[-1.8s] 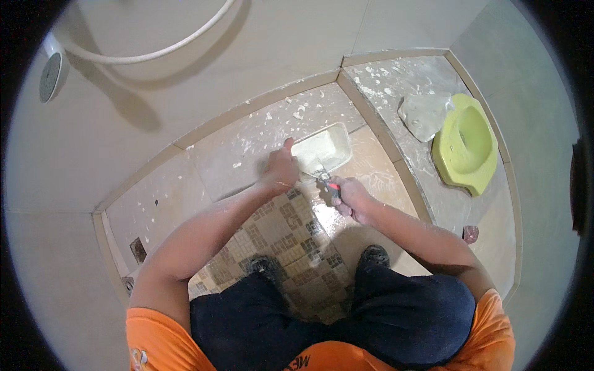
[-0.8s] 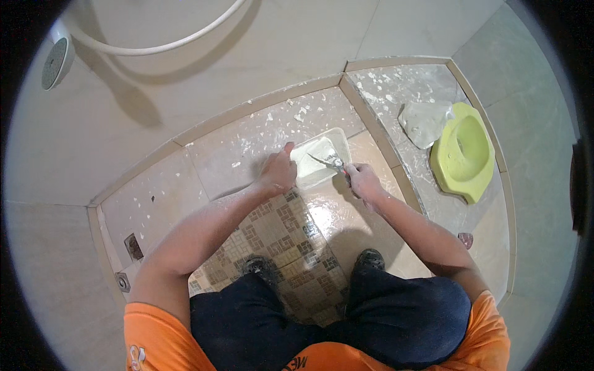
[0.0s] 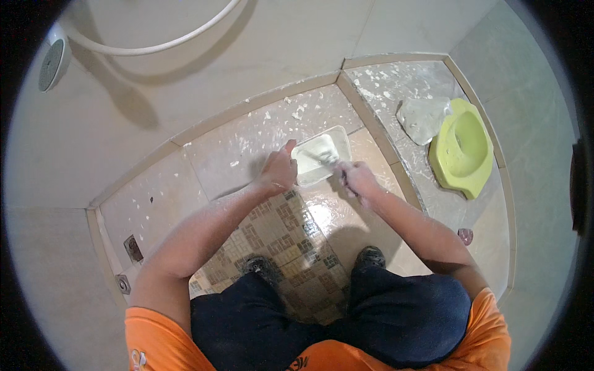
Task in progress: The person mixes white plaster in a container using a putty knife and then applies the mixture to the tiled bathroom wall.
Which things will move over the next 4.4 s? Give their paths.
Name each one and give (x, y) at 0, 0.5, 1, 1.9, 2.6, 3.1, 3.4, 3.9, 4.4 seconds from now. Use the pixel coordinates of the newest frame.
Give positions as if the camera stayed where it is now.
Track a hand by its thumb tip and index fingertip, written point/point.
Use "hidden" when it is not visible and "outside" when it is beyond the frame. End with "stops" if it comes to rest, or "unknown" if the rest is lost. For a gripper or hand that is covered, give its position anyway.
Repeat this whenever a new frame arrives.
putty knife with red and black handle: (334, 164) (347, 160) (327, 182) (322, 173) (338, 141) (315, 178) (321, 177) (347, 149) (319, 185)
right hand: (336, 168)/(334, 181) (354, 169)/(361, 173) (336, 178)/(338, 192) (333, 173)/(331, 187) (352, 157)/(350, 143) (324, 183)/(322, 193) (334, 176)/(333, 186) (360, 165)/(360, 154) (328, 185)/(325, 195)

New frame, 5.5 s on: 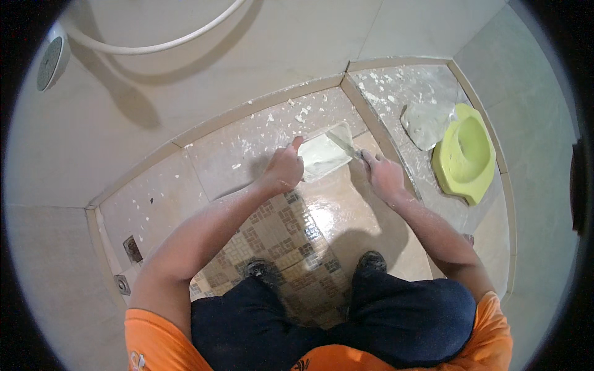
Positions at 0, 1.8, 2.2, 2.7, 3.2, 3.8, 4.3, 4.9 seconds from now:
white plastic plaster container: (326, 152) (322, 158) (325, 135) hidden hidden hidden hidden hidden
putty knife with red and black handle: (355, 154) (353, 151) (371, 133) hidden hidden hidden hidden hidden
left hand: (296, 158)/(300, 139) (300, 160)/(303, 151) (291, 125)/(295, 121) unknown
right hand: (366, 165)/(366, 154) (363, 161)/(362, 153) (386, 146)/(381, 141) unknown

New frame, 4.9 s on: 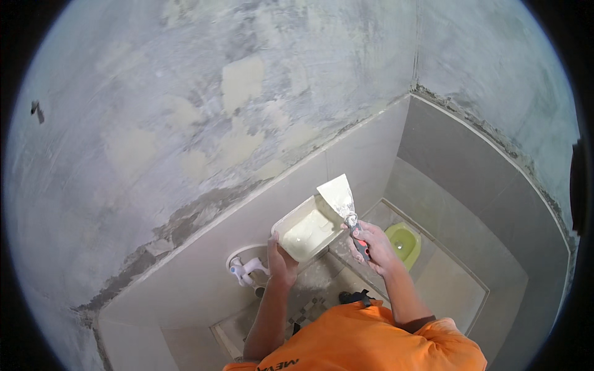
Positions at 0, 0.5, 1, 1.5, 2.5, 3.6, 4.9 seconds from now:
white plastic plaster container: (308, 228) (290, 230) (286, 227) (256, 270) (221, 296) (250, 266) (240, 274)
putty knife with red and black handle: (350, 216) (352, 137) (343, 169) (321, 154) (276, 206) (318, 156) (319, 148)
left hand: (275, 233)/(289, 224) (264, 241)/(271, 233) (262, 241)/(268, 230) (233, 291)/(238, 276) (216, 311)/(211, 302) (218, 281)/(228, 268) (212, 289)/(221, 276)
right hand: (356, 232)/(344, 229) (347, 153)/(353, 144) (343, 178)/(344, 177) (306, 173)/(312, 169) (275, 226)/(285, 215) (312, 173)/(321, 163) (310, 169)/(322, 160)

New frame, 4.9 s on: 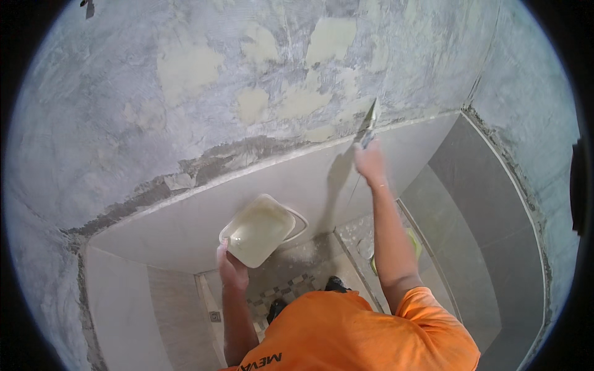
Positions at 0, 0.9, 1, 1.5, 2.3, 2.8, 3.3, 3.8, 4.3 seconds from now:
white plastic plaster container: (257, 231) (255, 231) (255, 231) (249, 228) (243, 248) (240, 259) (228, 256) (235, 270) (248, 265)
putty knife with red and black handle: (369, 130) (303, 183) (302, 190) (308, 219) (299, 236) (293, 240) (284, 243) (276, 226) (316, 270)
left hand: (223, 241)/(236, 228) (221, 242)/(233, 229) (220, 242)/(232, 230) (215, 242)/(222, 229) (211, 263)/(219, 248) (210, 270)/(214, 253) (214, 272)/(206, 258) (214, 278)/(213, 264) (221, 261)/(228, 250)
right hand: (356, 147)/(367, 141) (308, 205)/(314, 194) (308, 214)/(311, 204) (314, 231)/(313, 236) (306, 246)/(305, 245) (296, 246)/(297, 241) (296, 256)/(297, 243) (286, 241)/(286, 235) (321, 278)/(314, 293)

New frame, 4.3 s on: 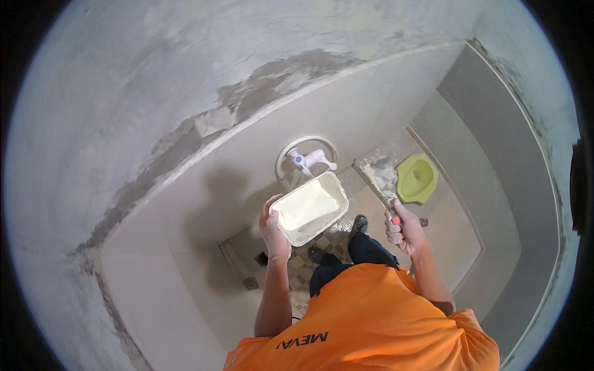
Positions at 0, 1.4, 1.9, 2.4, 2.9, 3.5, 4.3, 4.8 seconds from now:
white plastic plaster container: (309, 209) (326, 190) (322, 177) (339, 199) (318, 199) (333, 173) (341, 178) (335, 174)
putty knife with red and black handle: (386, 195) (356, 189) (394, 167) (394, 169) (388, 164) (372, 194) (368, 193) (386, 173)
left hand: (276, 212)/(280, 197) (285, 189)/(288, 172) (292, 188)/(286, 168) (313, 207)/(305, 189) (286, 206)/(284, 193) (311, 187)/(301, 169) (314, 170)/(312, 166) (303, 171)/(305, 171)
right hand: (393, 202)/(390, 220) (367, 196)/(361, 218) (404, 193)/(398, 186) (410, 174)/(402, 163) (398, 173)/(394, 178) (386, 200)/(378, 201) (381, 204)/(374, 191) (402, 179)/(384, 178)

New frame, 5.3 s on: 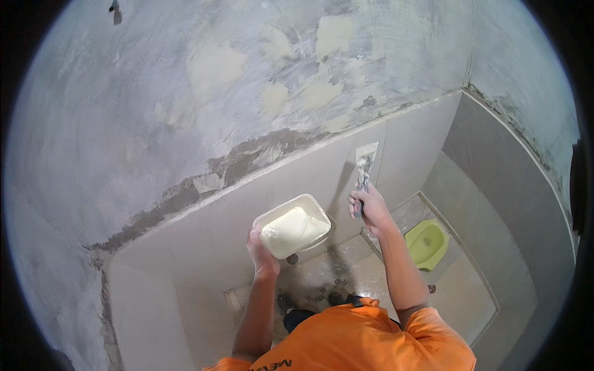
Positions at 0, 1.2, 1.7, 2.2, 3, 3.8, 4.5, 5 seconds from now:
white plastic plaster container: (292, 225) (271, 230) (263, 235) (222, 264) (240, 229) (259, 239) stops
putty knife with red and black handle: (363, 178) (362, 127) (333, 171) (275, 173) (290, 247) (266, 248) (259, 249) (293, 240)
left hand: (255, 227)/(265, 221) (235, 231)/(247, 222) (227, 241)/(240, 233) (193, 279)/(202, 268) (216, 225)/(220, 218) (232, 231)/(237, 223) (231, 230)/(238, 225) (231, 231)/(238, 228)
right hand: (355, 191)/(356, 191) (342, 148)/(366, 140) (318, 189)/(331, 182) (252, 199)/(264, 198) (300, 264)/(301, 246) (277, 269)/(271, 247) (274, 269)/(267, 251) (306, 256)/(308, 242)

